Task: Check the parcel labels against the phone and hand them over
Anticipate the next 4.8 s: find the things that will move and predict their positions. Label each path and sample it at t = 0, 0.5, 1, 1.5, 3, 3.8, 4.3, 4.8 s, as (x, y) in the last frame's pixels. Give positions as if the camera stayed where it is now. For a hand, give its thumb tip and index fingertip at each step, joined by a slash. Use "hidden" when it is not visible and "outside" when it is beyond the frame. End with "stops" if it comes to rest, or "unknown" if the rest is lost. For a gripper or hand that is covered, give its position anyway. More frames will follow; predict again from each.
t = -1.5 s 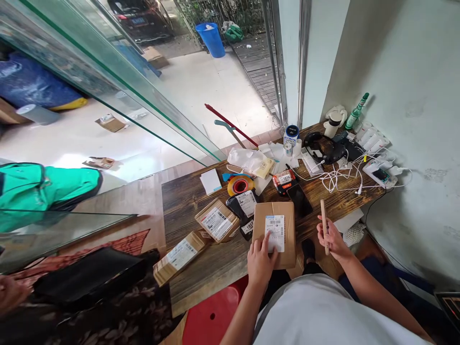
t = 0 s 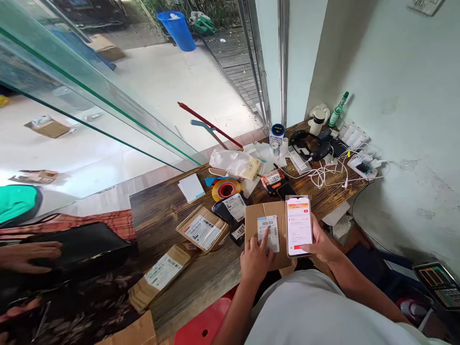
large cardboard box with white label: (267, 234) (267, 234) (267, 234) (267, 234) (267, 234) (267, 234) (264, 243) (263, 243)
smartphone with orange and white screen: (299, 226) (299, 227) (299, 229) (293, 237) (307, 228) (307, 219) (308, 216) (308, 216)
left hand: (265, 247)/(267, 228) (266, 248)/(267, 228) (269, 241)/(269, 227) (288, 218)/(287, 218) (288, 209)/(291, 207) (200, 280)/(193, 275) (166, 295)/(154, 275) (170, 294)/(152, 275)
right hand: (300, 249)/(299, 212) (299, 251)/(299, 213) (301, 247)/(298, 215) (305, 227)/(291, 221) (322, 219)/(303, 213) unknown

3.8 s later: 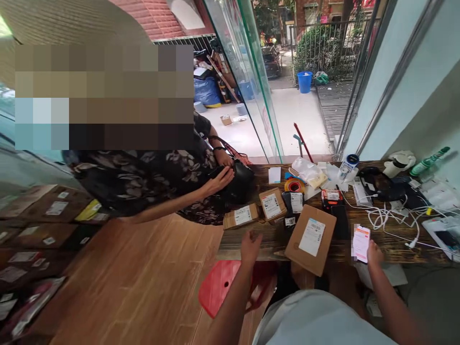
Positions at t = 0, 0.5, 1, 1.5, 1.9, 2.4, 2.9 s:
left hand: (260, 233)/(256, 228) (235, 231)/(236, 215) (236, 233)/(236, 214) (235, 234)/(234, 217) (237, 228)/(240, 214) (240, 214)/(239, 201) (283, 218)/(292, 211)

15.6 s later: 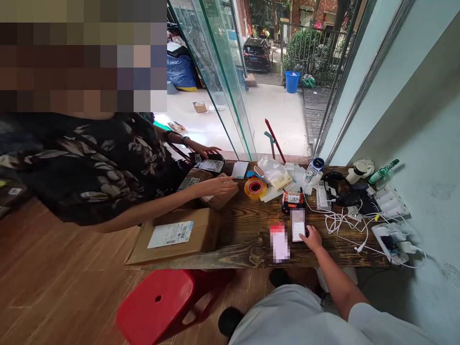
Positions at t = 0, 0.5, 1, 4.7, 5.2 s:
right hand: (301, 234)/(303, 230) (300, 238)/(303, 230) (309, 218)/(307, 217) (302, 237)/(303, 228) (259, 262)/(258, 245)

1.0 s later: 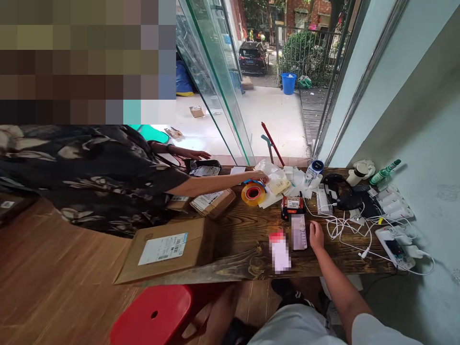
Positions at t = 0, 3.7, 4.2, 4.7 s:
right hand: (311, 224)/(308, 222) (303, 245)/(305, 235) (259, 276)/(257, 258) (228, 299)/(228, 270)

